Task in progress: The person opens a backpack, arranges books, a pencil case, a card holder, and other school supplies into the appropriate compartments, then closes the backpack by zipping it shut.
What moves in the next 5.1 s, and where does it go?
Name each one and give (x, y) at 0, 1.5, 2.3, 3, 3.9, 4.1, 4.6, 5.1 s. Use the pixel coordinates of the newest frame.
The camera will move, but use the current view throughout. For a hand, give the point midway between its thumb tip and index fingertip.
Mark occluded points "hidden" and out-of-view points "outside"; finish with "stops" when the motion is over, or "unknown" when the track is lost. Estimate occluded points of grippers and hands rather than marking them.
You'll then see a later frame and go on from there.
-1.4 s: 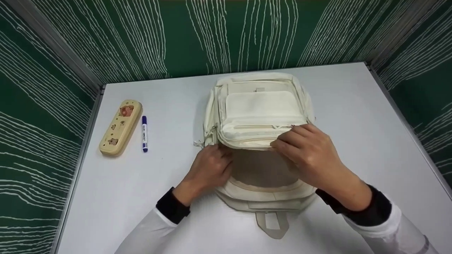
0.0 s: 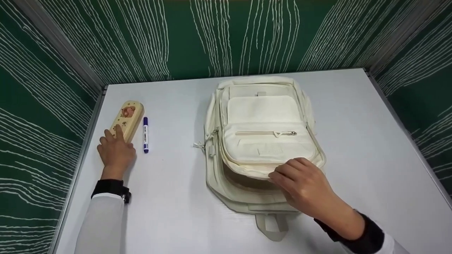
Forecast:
yellow cartoon pencil case: (124, 127) (173, 133) (259, 158) hidden hidden hidden hidden hidden
left hand: (133, 132) (171, 144) (249, 159) (257, 139) (229, 153) (220, 138) (223, 131) (223, 140)
right hand: (281, 175) (286, 144) (286, 136) (282, 155) (277, 190) (276, 192) (274, 197) (273, 196)

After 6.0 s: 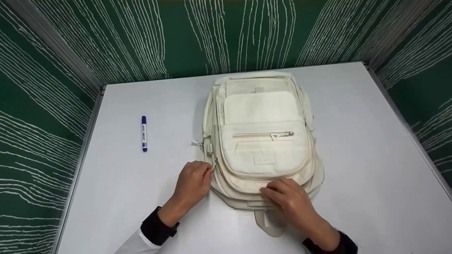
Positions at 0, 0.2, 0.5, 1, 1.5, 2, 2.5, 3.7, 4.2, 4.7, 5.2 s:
left hand: (222, 169) (225, 175) (232, 186) (255, 204) (269, 208) (269, 207) (256, 184) (252, 186) stops
right hand: (271, 191) (270, 191) (270, 190) (270, 188) (270, 190) (266, 195) (269, 199) (313, 189) (337, 163) (334, 138) (325, 116)

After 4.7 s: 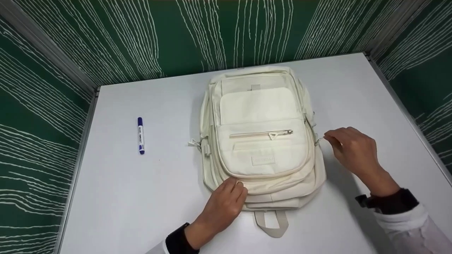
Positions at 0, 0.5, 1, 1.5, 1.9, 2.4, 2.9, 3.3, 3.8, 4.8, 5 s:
left hand: (252, 188) (251, 188) (250, 188) (250, 187) (248, 174) (249, 171) (250, 172) stops
right hand: (335, 135) (325, 112) (323, 105) (312, 111) (315, 116) (323, 129) (327, 139) (330, 153) (324, 172) (276, 193) (268, 192)

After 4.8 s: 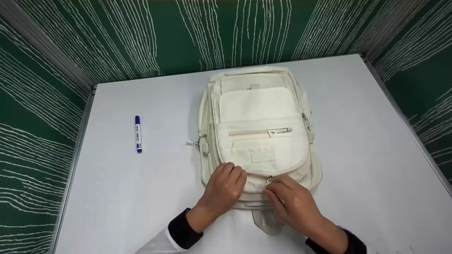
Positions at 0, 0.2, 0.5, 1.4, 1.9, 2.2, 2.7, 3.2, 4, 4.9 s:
left hand: (252, 171) (252, 171) (257, 178) (262, 180) (243, 181) (227, 176) (215, 154) (214, 130) (174, 126) (151, 142)
right hand: (274, 190) (267, 190) (266, 188) (285, 172) (291, 170) (292, 169) (295, 166) (295, 168) (299, 149) (300, 118)

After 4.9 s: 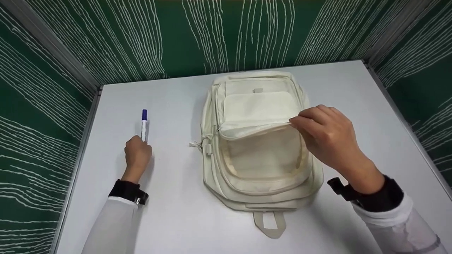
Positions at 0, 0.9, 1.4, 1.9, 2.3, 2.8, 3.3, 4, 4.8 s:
blue and white marker: (144, 128) (244, 153) (243, 146) hidden hidden hidden hidden hidden hidden
left hand: (154, 142) (229, 150) (256, 150) unknown
right hand: (302, 121) (302, 120) (301, 126) (301, 135) (300, 137) (298, 153) (293, 171) (289, 175) (286, 175)

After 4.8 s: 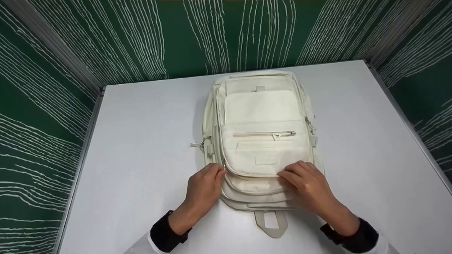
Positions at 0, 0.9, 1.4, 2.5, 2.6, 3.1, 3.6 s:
left hand: (234, 171) (272, 190) (283, 190) (258, 174) (257, 174) stops
right hand: (288, 175) (289, 174) (285, 177) (277, 187) (279, 187) (304, 181) (331, 168)

